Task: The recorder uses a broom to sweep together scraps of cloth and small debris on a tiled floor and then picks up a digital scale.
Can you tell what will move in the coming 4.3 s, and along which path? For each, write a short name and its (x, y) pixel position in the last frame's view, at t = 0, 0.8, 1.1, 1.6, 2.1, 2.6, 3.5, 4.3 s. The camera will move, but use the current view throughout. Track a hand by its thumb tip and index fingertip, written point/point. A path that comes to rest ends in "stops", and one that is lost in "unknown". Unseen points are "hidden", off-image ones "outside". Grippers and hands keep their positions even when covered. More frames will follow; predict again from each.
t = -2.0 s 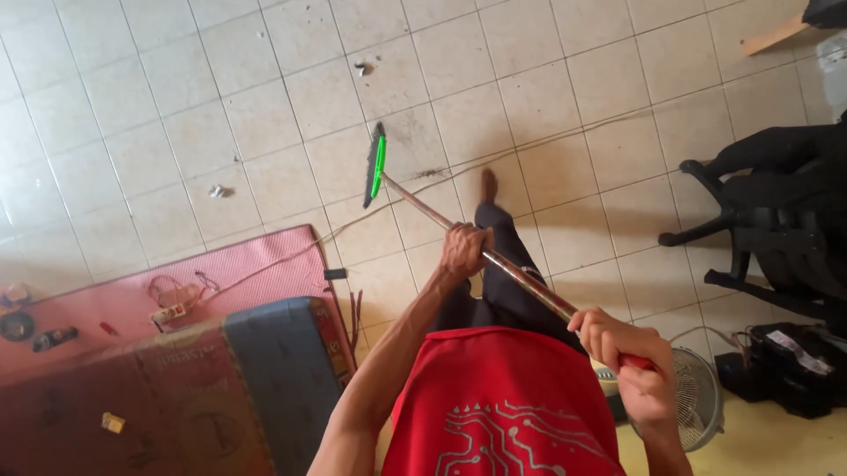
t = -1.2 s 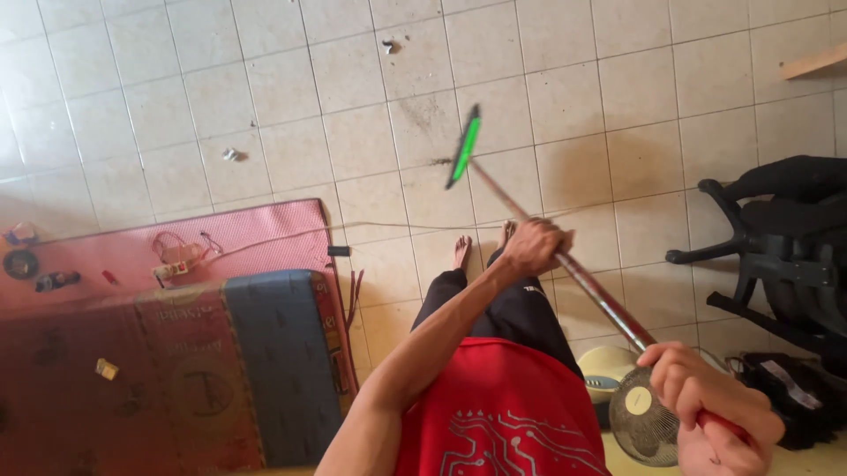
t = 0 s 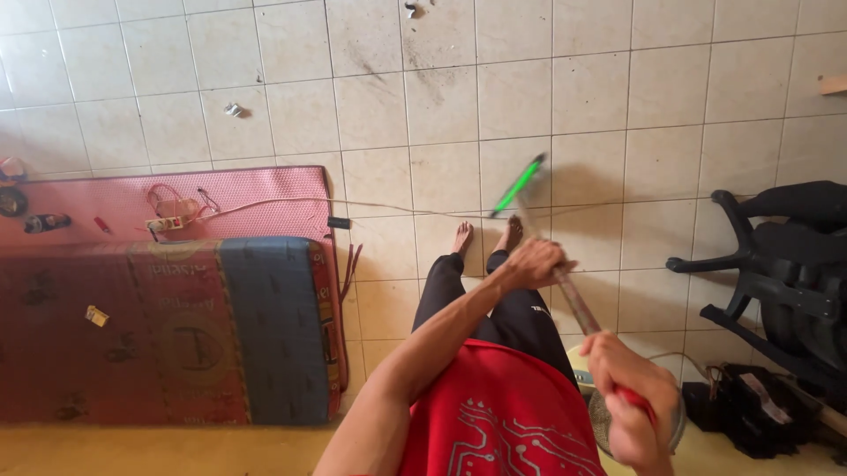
green-headed broom with metal handle: (533, 234) (403, 245) (385, 240) (335, 209) (339, 200) (505, 205) (578, 183) (546, 101)
left hand: (573, 269)/(556, 264) (455, 226)/(451, 228) (397, 207)/(399, 209) (344, 172)/(358, 178) (350, 160)/(360, 168) (577, 223)/(563, 231) (616, 246)/(603, 236) (529, 153)/(529, 145)
right hand: (606, 409)/(618, 395) (600, 288)/(576, 307) (387, 282)/(392, 280) (345, 266)/(354, 247) (360, 298)/(362, 286) (661, 322)/(649, 328) outside/(802, 407) (670, 154)/(656, 178)

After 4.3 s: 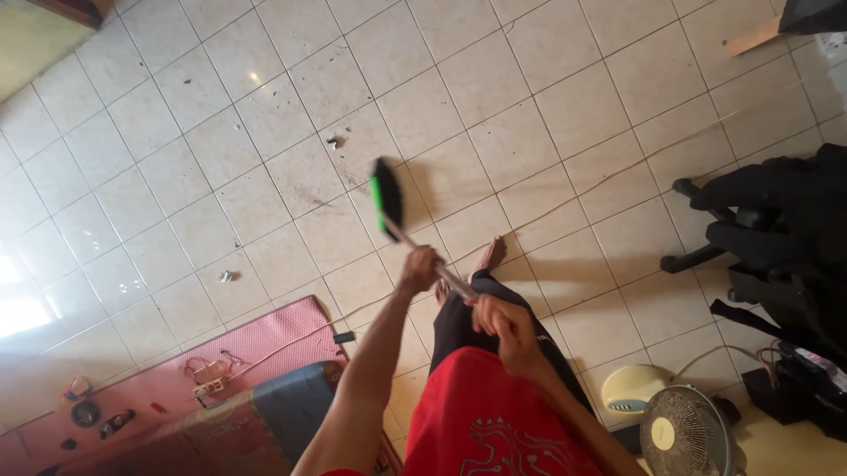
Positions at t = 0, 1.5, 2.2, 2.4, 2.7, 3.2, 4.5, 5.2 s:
green-headed broom with metal handle: (417, 251) (401, 130) outside (448, 21) (388, 43) outside outside outside
small black-and-white scrap: (335, 141) (262, 127) (284, 194) stops
left hand: (444, 267)/(441, 262) (471, 156)/(465, 152) (599, 6)/(588, 9) (507, 63)/(505, 60) (441, 69)/(433, 77) outside outside outside
right hand: (494, 311)/(496, 329) (557, 61)/(544, 109) outside outside outside outside outside outside

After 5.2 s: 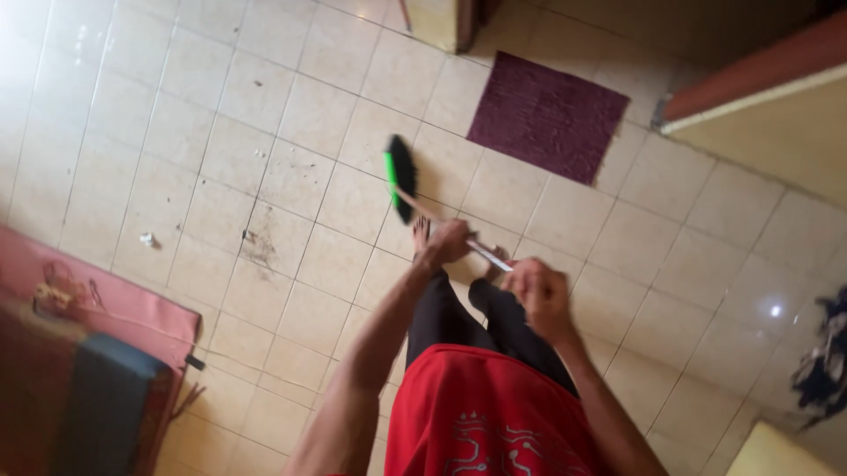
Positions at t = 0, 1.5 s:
green-headed broom with metal handle: (438, 222) (315, 124)
left hand: (477, 238)/(467, 236) (387, 170)/(386, 170)
right hand: (539, 261)/(528, 291) (428, 65)/(399, 109)

